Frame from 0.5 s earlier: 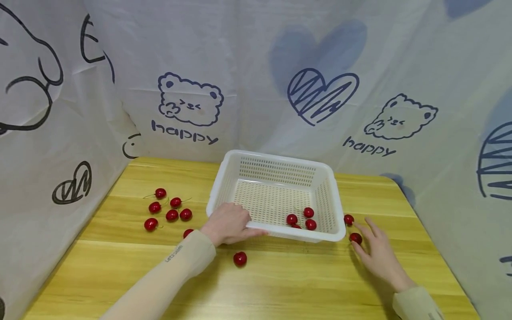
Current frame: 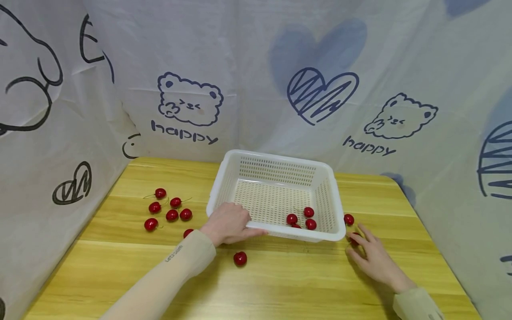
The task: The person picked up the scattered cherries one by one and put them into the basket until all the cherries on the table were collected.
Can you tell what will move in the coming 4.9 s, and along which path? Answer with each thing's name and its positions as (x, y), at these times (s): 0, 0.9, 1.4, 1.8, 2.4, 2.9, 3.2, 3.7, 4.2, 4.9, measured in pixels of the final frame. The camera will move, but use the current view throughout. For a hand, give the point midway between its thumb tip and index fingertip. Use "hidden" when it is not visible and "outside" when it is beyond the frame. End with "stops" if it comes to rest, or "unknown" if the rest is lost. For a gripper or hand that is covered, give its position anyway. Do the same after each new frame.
red cherry: (355, 238) (362, 239) (363, 243) (364, 241) (364, 233) (363, 217) (355, 209) (340, 203) (329, 201) (324, 198)
right hand: (341, 237) (344, 239) (346, 239) (350, 237) (350, 228) (349, 214) (343, 206) (327, 201) (317, 199) (313, 198)

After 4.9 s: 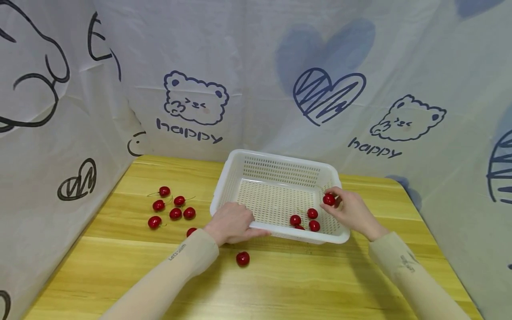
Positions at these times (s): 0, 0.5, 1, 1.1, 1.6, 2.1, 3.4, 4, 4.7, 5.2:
red cherry: (329, 199) (316, 222) stops
right hand: (317, 199) (317, 198) (323, 198) (326, 198) (340, 197) (350, 203) (345, 210) (338, 215) (337, 220) (339, 220)

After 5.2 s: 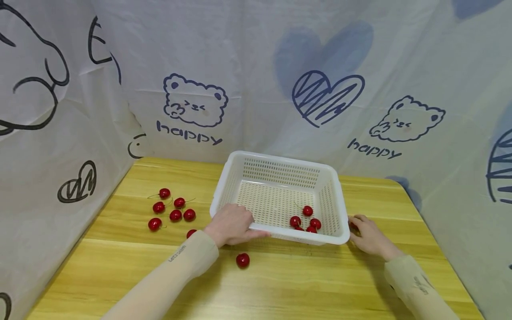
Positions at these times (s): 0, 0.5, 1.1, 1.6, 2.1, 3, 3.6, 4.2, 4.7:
red cherry: (354, 228) (357, 231) (362, 231) (363, 226) (360, 218) (360, 204) (347, 202) (330, 207) (320, 214)
right hand: (339, 221) (343, 227) (348, 224) (352, 222) (351, 215) (349, 202) (337, 201) (321, 205) (309, 212)

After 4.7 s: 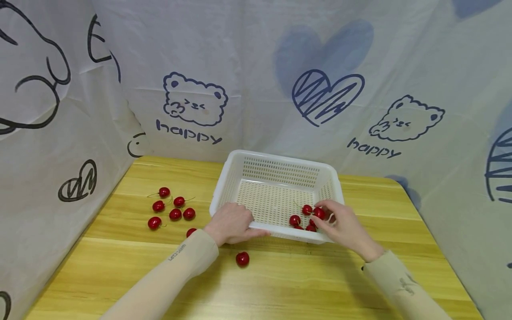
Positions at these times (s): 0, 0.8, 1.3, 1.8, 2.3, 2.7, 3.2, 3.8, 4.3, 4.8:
white plastic basket: (278, 197) (278, 197) (279, 197) (279, 197) (284, 198) (287, 198) (290, 200) (294, 200) stops
left hand: (254, 229) (254, 229) (254, 229) (255, 230) (260, 232) (259, 229) (239, 195) (224, 222) (235, 239) (228, 245)
right hand: (309, 211) (304, 214) (299, 225) (302, 236) (309, 237) (314, 238) (318, 238) (322, 238) stops

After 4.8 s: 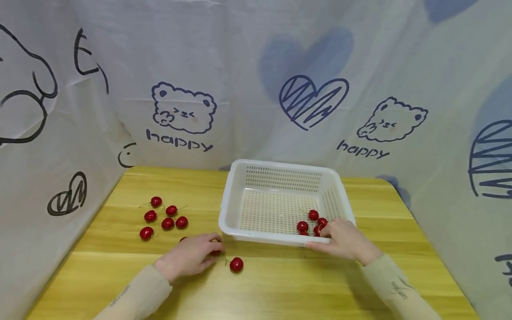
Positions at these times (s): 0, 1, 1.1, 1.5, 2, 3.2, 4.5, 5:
red cherry: (216, 252) (210, 248) (210, 248) (206, 249) (198, 247) (221, 201) (255, 206) (254, 218)
left hand: (220, 252) (216, 247) (216, 247) (215, 248) (209, 241) (230, 194) (258, 203) (258, 203)

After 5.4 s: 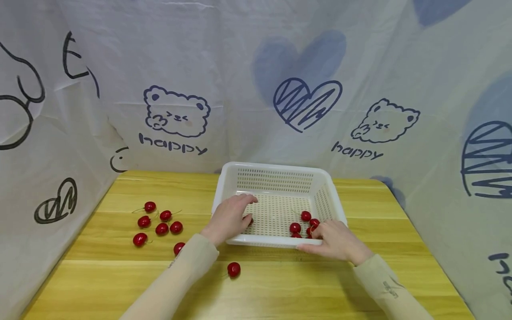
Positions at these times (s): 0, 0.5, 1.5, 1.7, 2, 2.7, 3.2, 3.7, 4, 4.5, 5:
left hand: (253, 206) (253, 206) (235, 237) (235, 250) (240, 268) (239, 277) (240, 280) (237, 281) stops

